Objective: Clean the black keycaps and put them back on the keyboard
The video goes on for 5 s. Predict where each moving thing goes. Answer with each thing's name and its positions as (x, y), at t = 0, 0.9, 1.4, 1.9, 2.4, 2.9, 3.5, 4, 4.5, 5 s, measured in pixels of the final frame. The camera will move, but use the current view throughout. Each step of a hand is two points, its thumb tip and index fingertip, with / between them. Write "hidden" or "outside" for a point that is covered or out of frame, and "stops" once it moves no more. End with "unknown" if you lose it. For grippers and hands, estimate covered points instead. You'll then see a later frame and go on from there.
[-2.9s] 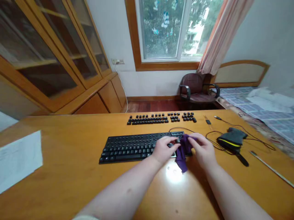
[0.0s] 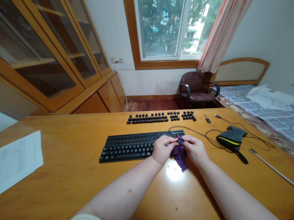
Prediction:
purple cleaning cloth: (180, 153) (180, 154) (179, 154) (181, 154) (181, 155) (181, 154) (184, 150) (184, 161) (189, 160) (189, 160)
left hand: (177, 143)/(178, 141) (180, 145)/(175, 142) (179, 145)/(175, 144) (178, 143)/(178, 141) (181, 146)/(177, 144) (180, 145)/(176, 143) (175, 140)/(172, 133) (178, 144)/(178, 134) (183, 153)/(181, 140) (183, 157)/(183, 141)
right hand: (181, 142)/(180, 141) (180, 142)/(179, 138) (179, 144)/(178, 141) (181, 140)/(180, 138) (179, 144)/(178, 141) (180, 143)/(179, 142) (194, 135)/(194, 134) (182, 145)/(177, 138) (186, 141)/(183, 139) (185, 142)/(182, 141)

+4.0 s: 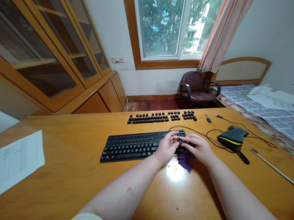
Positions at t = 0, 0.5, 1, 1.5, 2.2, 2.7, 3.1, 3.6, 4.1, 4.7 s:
purple cleaning cloth: (185, 161) (190, 160) (190, 160) (190, 160) (191, 161) (202, 154) (201, 146) (200, 144) (195, 145) (186, 147)
long black keycap: (195, 119) (195, 119) (195, 119) (195, 119) (195, 119) (195, 119) (195, 119) (196, 117) (173, 134) (176, 137)
left hand: (179, 144)/(179, 133) (184, 153)/(182, 140) (184, 157)/(184, 141) (184, 156)/(184, 142) (183, 156)/(184, 142) (181, 148)/(181, 141) (180, 148)/(181, 141) (181, 148)/(184, 142) (173, 134)/(173, 134) (177, 139)/(176, 138)
right hand: (183, 145)/(178, 138) (187, 141)/(184, 138) (186, 142)/(183, 141) (185, 141)/(184, 141) (185, 142)/(184, 142) (197, 126)/(200, 125) (193, 120)/(198, 122) (197, 119)/(199, 122) (177, 140)/(177, 139) (178, 142)/(180, 143)

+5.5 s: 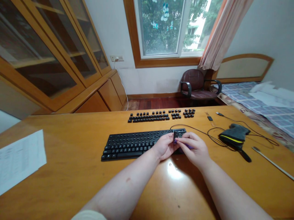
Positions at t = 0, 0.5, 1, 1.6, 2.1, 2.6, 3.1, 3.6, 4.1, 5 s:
purple cleaning cloth: (178, 144) (178, 143) (187, 148) (188, 148) (179, 136) (179, 137) (182, 141) (180, 143) (180, 144) (182, 141)
long black keycap: (176, 136) (178, 136) (180, 141) (178, 142) (176, 136) stops
left hand: (177, 137)/(180, 136) (180, 139)/(182, 139) (181, 143)/(182, 142) (181, 143)/(183, 140) (178, 138)/(179, 134) (177, 138)/(179, 134) (176, 135)/(177, 133) (177, 136)/(178, 134) (177, 136)/(177, 134) (175, 137)/(176, 135)
right hand: (180, 142)/(176, 140) (180, 143)/(176, 139) (183, 134)/(181, 133) (180, 142)/(180, 138) (176, 143)/(174, 135) (178, 142)/(175, 135) (178, 140)/(177, 135) (178, 140)/(176, 138) (178, 139)/(177, 139) (177, 139)/(177, 133)

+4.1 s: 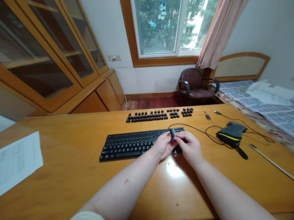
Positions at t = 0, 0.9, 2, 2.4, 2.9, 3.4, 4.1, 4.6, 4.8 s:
purple cleaning cloth: (178, 143) (180, 140) (199, 147) (195, 142) (198, 149) (197, 150) stops
long black keycap: (173, 133) (174, 133) (178, 137) (182, 138) (190, 134) (187, 137) stops
left hand: (175, 135)/(176, 133) (173, 136)/(174, 134) (179, 137)/(180, 135) (183, 140)/(182, 138) (180, 143)/(184, 142) (181, 146)/(184, 145) (190, 162)/(192, 145) stops
right hand: (176, 138)/(176, 138) (175, 138)/(175, 132) (191, 133)/(191, 128) (186, 147)/(183, 134) (192, 138)/(189, 131) (190, 140)/(187, 134) stops

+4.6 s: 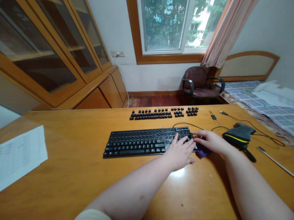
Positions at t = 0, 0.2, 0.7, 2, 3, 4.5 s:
purple cleaning cloth: (203, 152) (203, 151) (201, 153) (201, 152) (211, 140) (191, 148)
small black keycap: (195, 114) (195, 114) (195, 114) (195, 114) (195, 114) (183, 136)
left hand: (196, 161)/(197, 144) (196, 161)/(197, 144) (194, 154)/(196, 144) (185, 142)/(188, 140) (184, 144)/(184, 140) (186, 141)/(186, 134)
right hand: (195, 139)/(191, 134) (195, 139)/(191, 134) (193, 137)/(191, 136) (191, 139)/(189, 136) (207, 118)/(207, 118) (185, 137)/(185, 133)

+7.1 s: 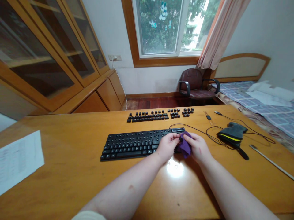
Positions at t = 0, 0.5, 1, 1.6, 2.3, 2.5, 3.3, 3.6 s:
purple cleaning cloth: (185, 145) (182, 145) (182, 145) (190, 151) (193, 147) (189, 150) (198, 156) (197, 156)
small black keycap: (181, 139) hidden hidden (182, 142) (179, 135) (182, 135) (187, 135) (184, 135)
left hand: (182, 138)/(181, 138) (176, 140)/(178, 136) (180, 137)/(180, 137) (184, 144)/(188, 143) (180, 137)/(178, 135) (181, 137)/(178, 135) (182, 147)/(183, 140) (182, 147)/(180, 137)
right hand: (183, 136)/(180, 134) (177, 140)/(179, 136) (179, 141)/(179, 136) (182, 146)/(181, 139) (195, 133)/(194, 129) (185, 140)/(185, 132) (188, 133)/(187, 131) (185, 136)/(182, 134)

